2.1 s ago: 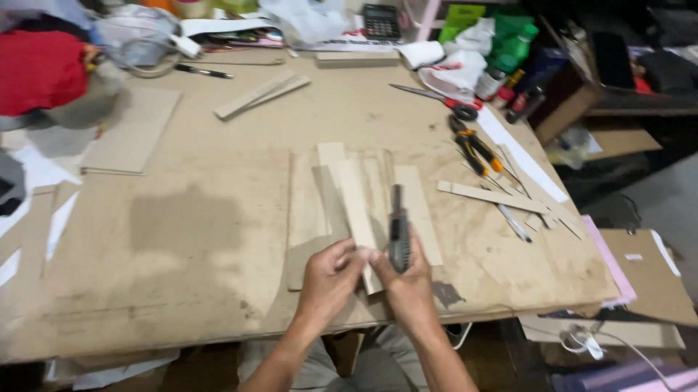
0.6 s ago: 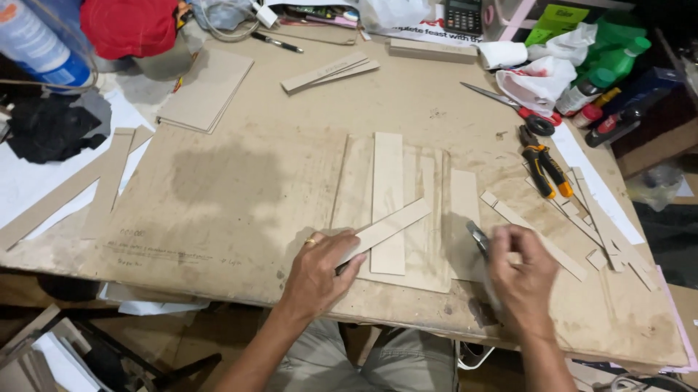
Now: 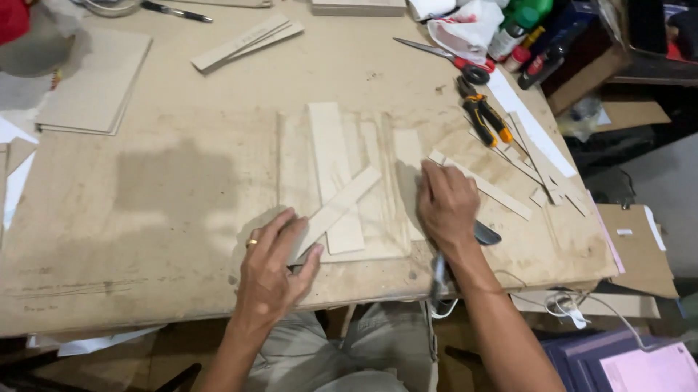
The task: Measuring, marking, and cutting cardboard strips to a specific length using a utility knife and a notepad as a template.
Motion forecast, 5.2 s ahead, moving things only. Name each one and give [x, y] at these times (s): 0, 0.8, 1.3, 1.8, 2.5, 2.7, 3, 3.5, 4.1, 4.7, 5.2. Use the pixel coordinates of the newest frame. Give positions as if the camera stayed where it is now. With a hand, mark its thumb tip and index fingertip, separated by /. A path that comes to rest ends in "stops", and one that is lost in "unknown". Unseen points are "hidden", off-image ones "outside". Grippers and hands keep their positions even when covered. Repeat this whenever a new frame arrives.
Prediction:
cardboard strip labeled with a 5: [338, 207] [328, 212] [344, 205] [342, 199] [346, 202] [345, 200] [351, 198] [359, 200] [362, 201] [363, 197] [368, 193]
gray pen with black grip: [438, 278] [469, 241] [386, 199] [381, 202] [408, 185] [397, 192] [397, 191] [402, 188] [408, 182] [413, 180] [416, 176]
left hand: [320, 247]/[305, 217] [314, 252]/[301, 225] [339, 240]/[335, 233] [337, 241]/[333, 231] [332, 246]/[329, 234] stops
right hand: [426, 170]/[425, 164] [457, 263]/[457, 273] [364, 207]/[363, 202] [360, 212]/[354, 214] [383, 193]/[374, 192] [373, 202]/[365, 201] [372, 200]/[365, 201] [379, 198]/[370, 202] [382, 194]/[375, 196] [390, 189]/[382, 192] [392, 186]/[385, 189]

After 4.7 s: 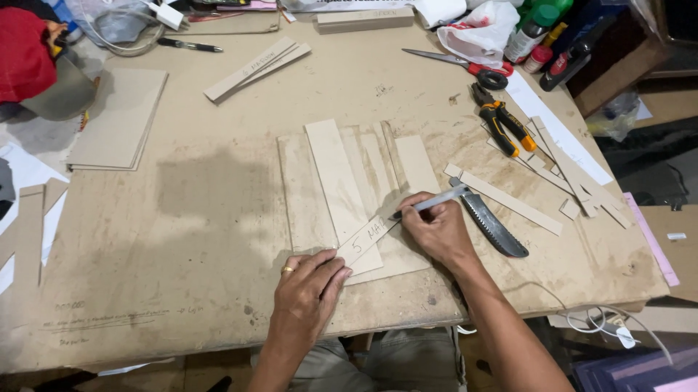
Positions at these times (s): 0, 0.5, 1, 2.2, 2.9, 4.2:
cardboard strip labeled with a 5: [373, 231] [377, 227] [379, 227] [423, 228] [302, 99] [256, 64]
gray pen with black grip: [429, 203] [432, 199] [436, 194] [430, 245] [479, 243] [454, 245]
left hand: [347, 274]/[346, 261] [347, 273]/[345, 260] [348, 274]/[344, 260] [387, 289]/[381, 276] [260, 141]/[271, 132] [398, 257]/[346, 190]
right hand: [406, 210]/[398, 213] [408, 207]/[401, 210] [410, 204]/[404, 210] [408, 248]/[408, 277] [455, 236]/[451, 229] [445, 246]/[440, 238]

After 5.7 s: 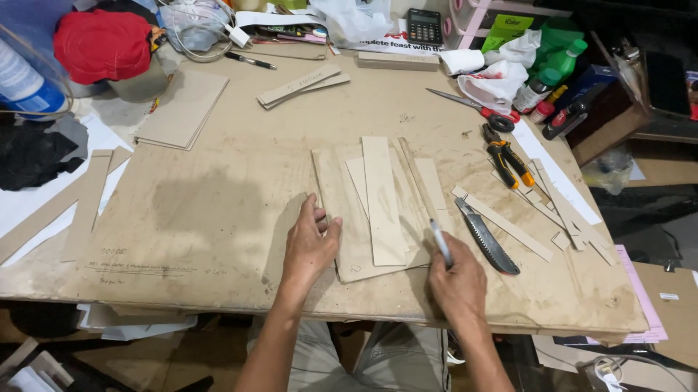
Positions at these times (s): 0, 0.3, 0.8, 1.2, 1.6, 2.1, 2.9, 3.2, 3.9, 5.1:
gray pen with black grip: [441, 243] [439, 239] [506, 214] [515, 212] stops
wide cardboard strip: [383, 200] [387, 199] [304, 198] [242, 211] stops
scored cardboard cutting board: [373, 209] [377, 207] [275, 216] [236, 219] stops
shorter cardboard piece: [359, 185] [363, 180] [283, 181] hidden hidden hidden hidden hidden [224, 193] [224, 193]
pink notepad: [641, 299] [641, 299] [641, 299] [641, 299] [641, 299] [636, 282] outside outside [512, 230] [400, 206]
left hand: [339, 220]/[310, 197] [342, 219]/[319, 206] [221, 225]/[215, 229] unknown
right hand: [431, 254]/[433, 236] [422, 246]/[419, 233] [526, 222]/[536, 204] [656, 344]/[651, 340] [617, 328]/[632, 338] [630, 314]/[625, 312] outside unknown

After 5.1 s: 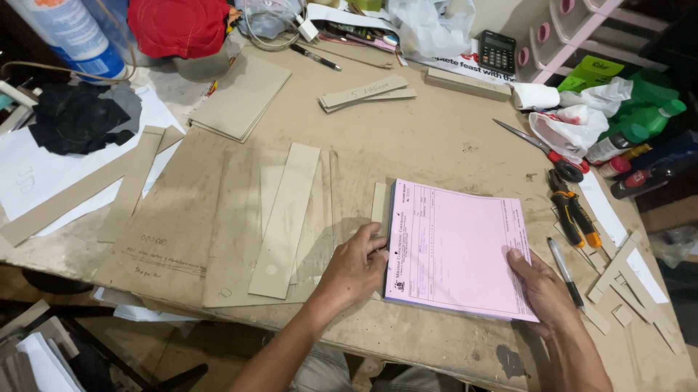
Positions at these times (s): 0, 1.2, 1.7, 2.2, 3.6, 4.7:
left hand: [386, 254]/[378, 223] [398, 249]/[378, 219] [396, 254]/[378, 221] [401, 257]/[385, 225] [402, 268]/[404, 244] [385, 305]/[405, 291]
right hand: [508, 253]/[498, 251] [519, 263]/[514, 257] [522, 263]/[513, 255] [526, 264]/[513, 260] [590, 278]/[591, 264] [615, 289]/[618, 293]

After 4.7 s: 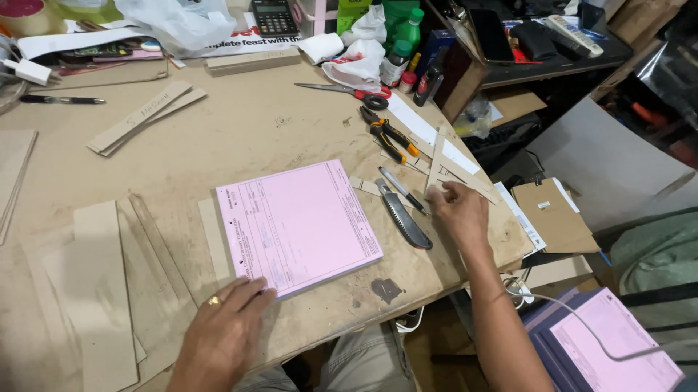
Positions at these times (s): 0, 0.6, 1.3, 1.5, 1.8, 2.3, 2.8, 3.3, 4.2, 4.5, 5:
gray pen with black grip: [402, 191] [402, 191] [402, 191] [402, 191] [412, 175] [431, 165] [424, 208] [394, 246] [372, 215] stops
narrow cardboard strip with black lines: [390, 195] [390, 195] [333, 276] [316, 308] [135, 256] [132, 256] [156, 285] [154, 280] [216, 206] stops
left hand: [258, 316]/[274, 290] [314, 346]/[318, 325] [304, 288]/[319, 269] [288, 282]/[295, 266] [182, 269]/[173, 236] [172, 263]/[182, 245] [194, 290]/[200, 286] [198, 278]/[217, 269] [226, 244]/[228, 229] stops
right hand: [431, 188]/[439, 189] [434, 213]/[435, 201] [390, 316]/[382, 305] [382, 337]/[363, 333] [415, 193]/[417, 179] [436, 186]/[434, 172] [412, 228]/[401, 223] [392, 239]/[386, 207] [362, 220]/[366, 213] [361, 218]/[363, 209] [360, 221]/[359, 207]

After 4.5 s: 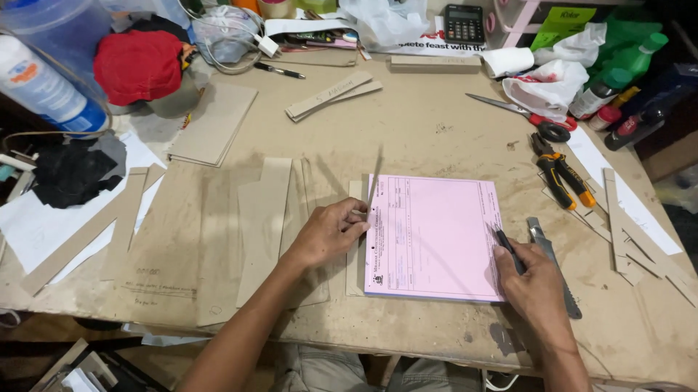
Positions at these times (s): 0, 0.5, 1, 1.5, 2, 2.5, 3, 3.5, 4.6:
gray pen with black grip: [508, 249] [509, 248] [429, 223] [401, 205] [400, 208] [399, 202] [399, 203] [501, 220] [570, 329]
narrow cardboard strip with black lines: [374, 191] [372, 194] [373, 189] [368, 191] [368, 193] [369, 193] [371, 192] [337, 182] [437, 267]
left hand: [368, 225]/[371, 213] [371, 224]/[369, 208] [376, 227]/[372, 209] [377, 226]/[374, 209] [377, 226]/[374, 210] [378, 226]/[374, 210] [376, 226]/[374, 209] [364, 235]/[367, 221] [386, 279]/[387, 278]
right hand: [500, 249]/[502, 240] [498, 252]/[499, 238] [426, 242]/[417, 229] [400, 222]/[390, 220] [401, 227]/[391, 226] [400, 225]/[389, 224] [400, 229]/[390, 228] [508, 247]/[495, 230] [570, 294]/[553, 271]

